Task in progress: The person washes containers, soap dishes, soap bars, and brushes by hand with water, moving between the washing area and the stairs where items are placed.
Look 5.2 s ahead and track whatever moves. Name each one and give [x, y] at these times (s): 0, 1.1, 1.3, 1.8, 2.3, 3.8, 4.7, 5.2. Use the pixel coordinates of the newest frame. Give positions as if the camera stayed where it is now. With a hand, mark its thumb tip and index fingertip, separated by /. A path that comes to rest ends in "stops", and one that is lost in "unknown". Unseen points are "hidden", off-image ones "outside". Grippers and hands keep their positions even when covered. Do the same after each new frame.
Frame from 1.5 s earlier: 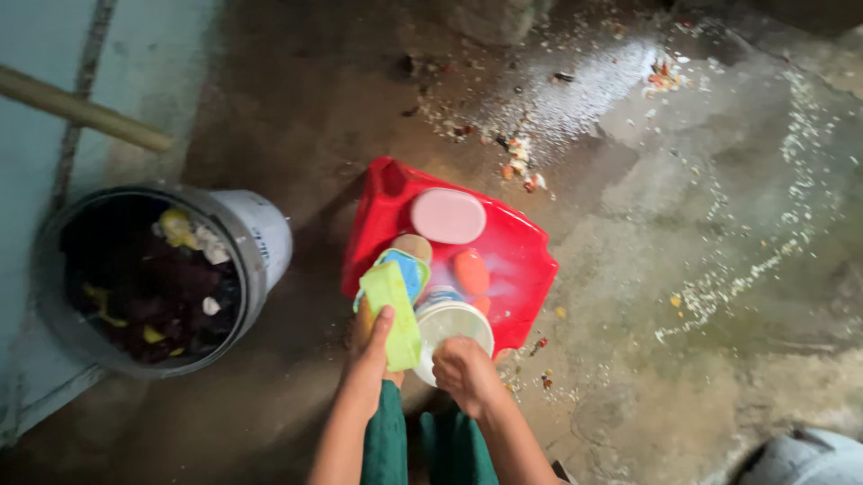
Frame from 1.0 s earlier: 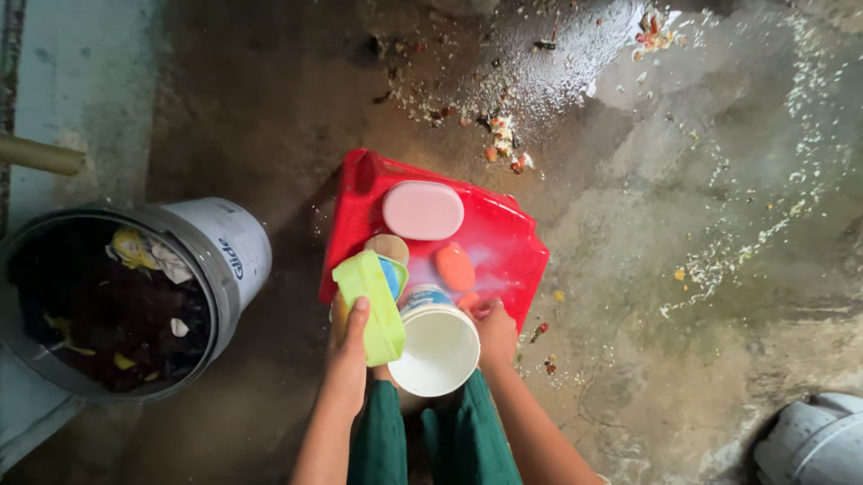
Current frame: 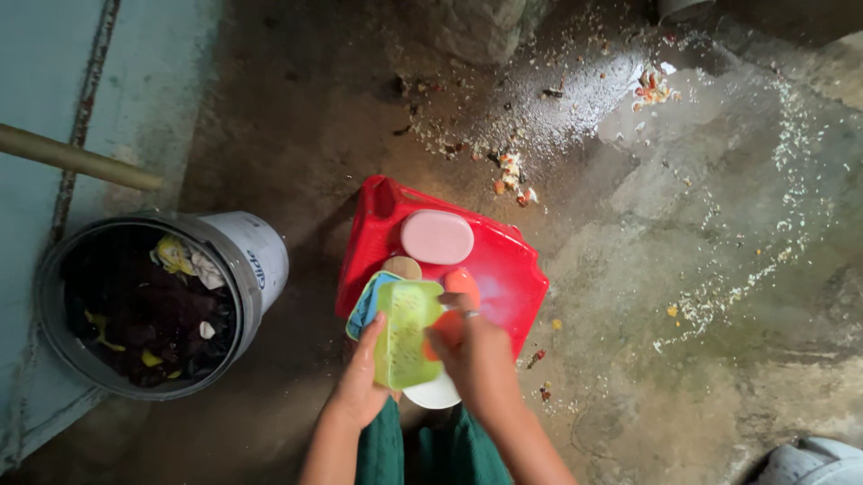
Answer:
lime green perforated soap dish: [409, 334] [390, 348] [385, 344] [412, 344] [406, 336] [380, 470] [769, 425] outside
small orange soap piece: [442, 333] [390, 313] [384, 310] [413, 314] [418, 309] [411, 423] hidden hidden
salmon-orange oval soap bar: [461, 287] hidden hidden [456, 336] [391, 332] outside hidden hidden
left hand: [377, 318]/[407, 313] [345, 333]/[386, 320] [338, 331]/[376, 315] [366, 321]/[403, 312] [361, 312]/[345, 324] [318, 415]/[354, 369] outside/[844, 470] outside
right hand: [437, 329]/[454, 299] [466, 298]/[480, 270] [484, 296]/[485, 274] [442, 349]/[463, 307] [451, 354]/[456, 346] outside/[423, 471] [802, 335]/[608, 312] outside

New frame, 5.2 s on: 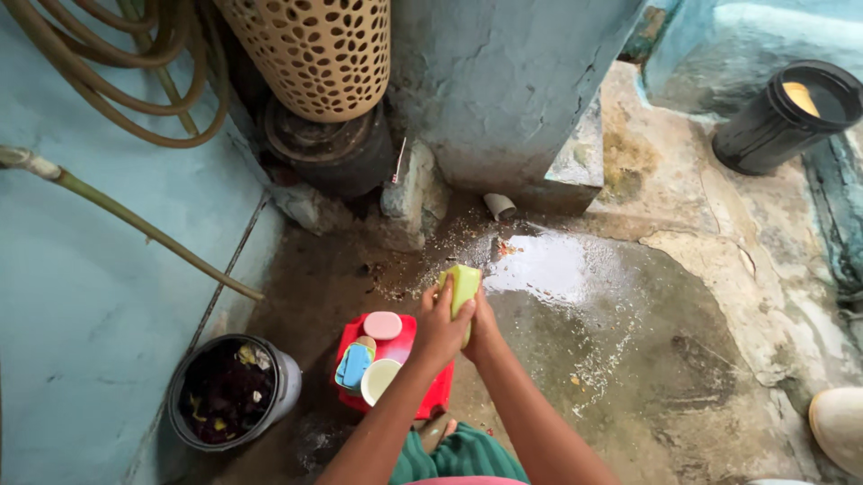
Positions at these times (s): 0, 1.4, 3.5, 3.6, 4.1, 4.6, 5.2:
lime green perforated soap dish: [461, 295] [525, 369] outside outside outside outside outside
salmon-orange oval soap bar: hidden [538, 367] outside outside outside outside outside
left hand: [472, 306]/[448, 279] [511, 341]/[520, 340] outside outside outside outside outside
right hand: [484, 280]/[451, 279] [575, 366]/[567, 355] unknown

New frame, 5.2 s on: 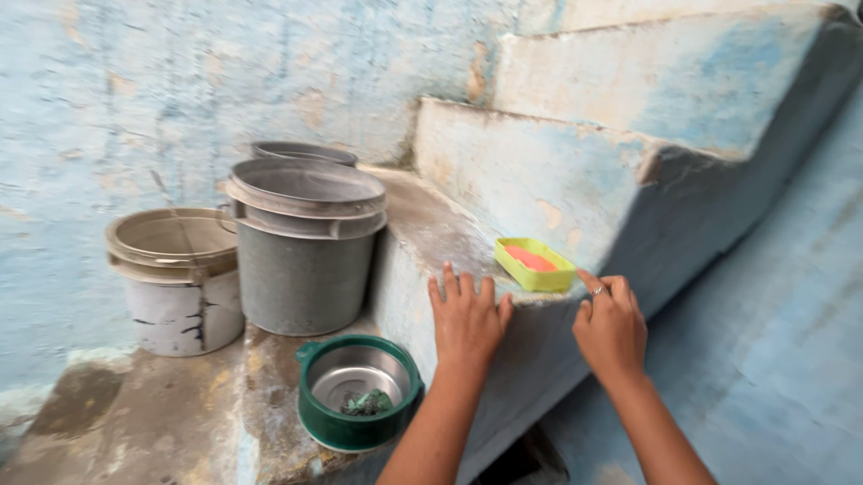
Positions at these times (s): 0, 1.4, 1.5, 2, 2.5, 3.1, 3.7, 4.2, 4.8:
left hand: [507, 297]/[483, 286] outside outside unknown

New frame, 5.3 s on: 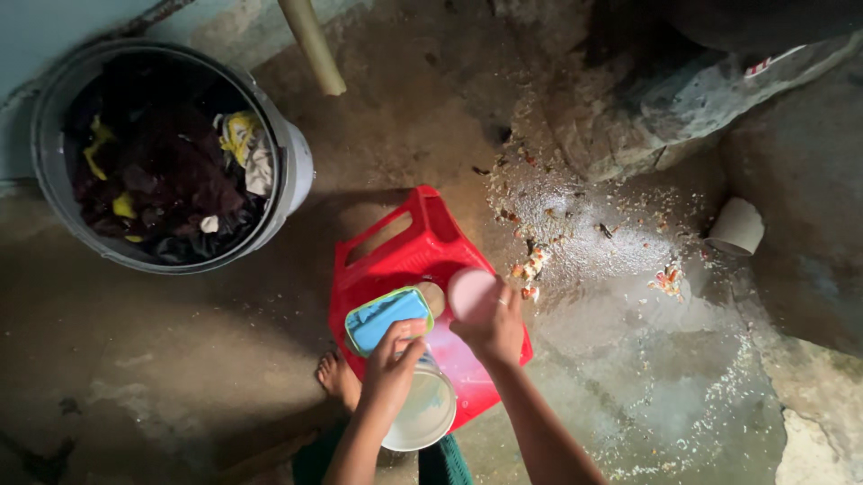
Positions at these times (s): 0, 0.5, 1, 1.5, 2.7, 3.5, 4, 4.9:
pink oval soap case lid: [473, 295] [459, 355] [528, 324] [505, 299] [501, 332] stops
white perforated oval soap case base: hidden [458, 370] [441, 368] [429, 376] [409, 398] [377, 416] [434, 423] outside
bright orange soap bar: hidden hidden [435, 375] [422, 388] [513, 324] [500, 345] stops
left hand: [423, 342]/[422, 327] [407, 341]/[457, 323] [384, 337]/[446, 319] [380, 347]/[435, 325] [366, 366]/[406, 336] [326, 382]/[384, 348] [372, 420]/[418, 379] outside/[436, 442]
right hand: [454, 328]/[498, 275] [436, 403]/[492, 334] [537, 353]/[513, 318] [530, 314]/[531, 316] [498, 335]/[516, 303] [452, 369]/[442, 373] outside/[396, 451] outside

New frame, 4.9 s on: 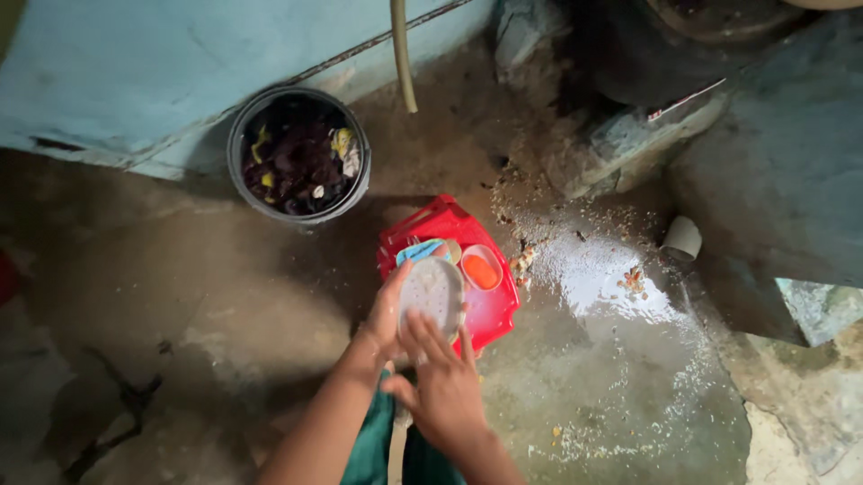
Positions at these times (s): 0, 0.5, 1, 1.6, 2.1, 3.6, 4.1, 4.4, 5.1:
white perforated oval soap case base: [431, 303] [443, 299] [455, 298] [447, 297] [459, 294] [424, 258] [426, 278] [460, 288] [444, 311]
left hand: [404, 262]/[444, 255] [411, 269]/[448, 251] [419, 268]/[463, 253] [420, 261]/[455, 245] [428, 265]/[468, 253] [397, 229]/[442, 223] [401, 242]/[439, 232] [414, 262]/[441, 248] [420, 278]/[458, 266]
right hand: [377, 382]/[405, 328] [388, 363]/[439, 313] [402, 344]/[452, 287] [400, 345]/[452, 287] [396, 359]/[442, 301] [380, 344]/[414, 284] [374, 343]/[422, 285] [391, 327]/[440, 273] [403, 358]/[453, 300]

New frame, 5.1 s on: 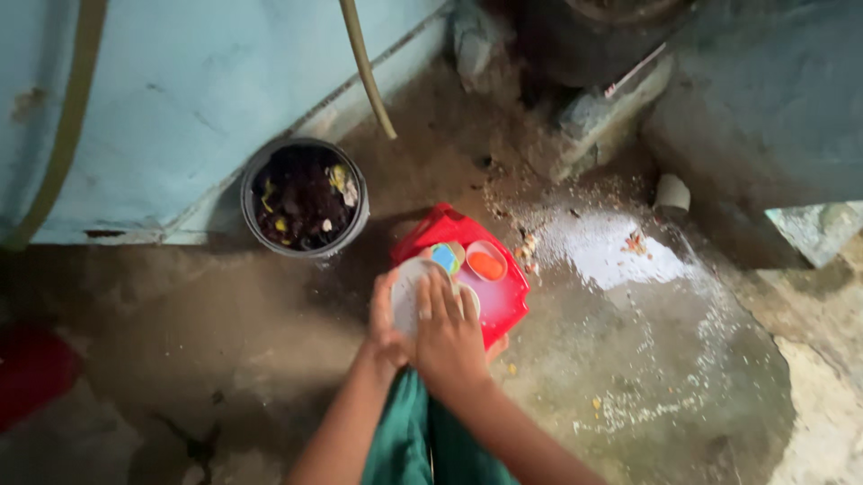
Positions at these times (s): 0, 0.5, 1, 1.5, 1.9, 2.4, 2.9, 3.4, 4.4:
white perforated oval soap case base: [419, 296] [411, 323] [406, 319] [385, 286] [386, 288] [398, 289] [379, 299] [376, 301] [396, 270]
left hand: [391, 268]/[427, 252] [383, 289]/[421, 272] [380, 291]/[397, 293] [360, 283]/[376, 281] [367, 290]/[377, 286] [383, 298]/[390, 292] [376, 280]/[374, 273] [359, 275]/[379, 268] [382, 247]/[398, 239]
right hand: [381, 341]/[421, 281] [412, 390]/[407, 358] [419, 343]/[418, 334] [448, 310]/[440, 317] [431, 306]/[424, 321] [396, 277]/[408, 261] [411, 317]/[404, 308] [420, 327]/[406, 326] [445, 316]/[437, 316]

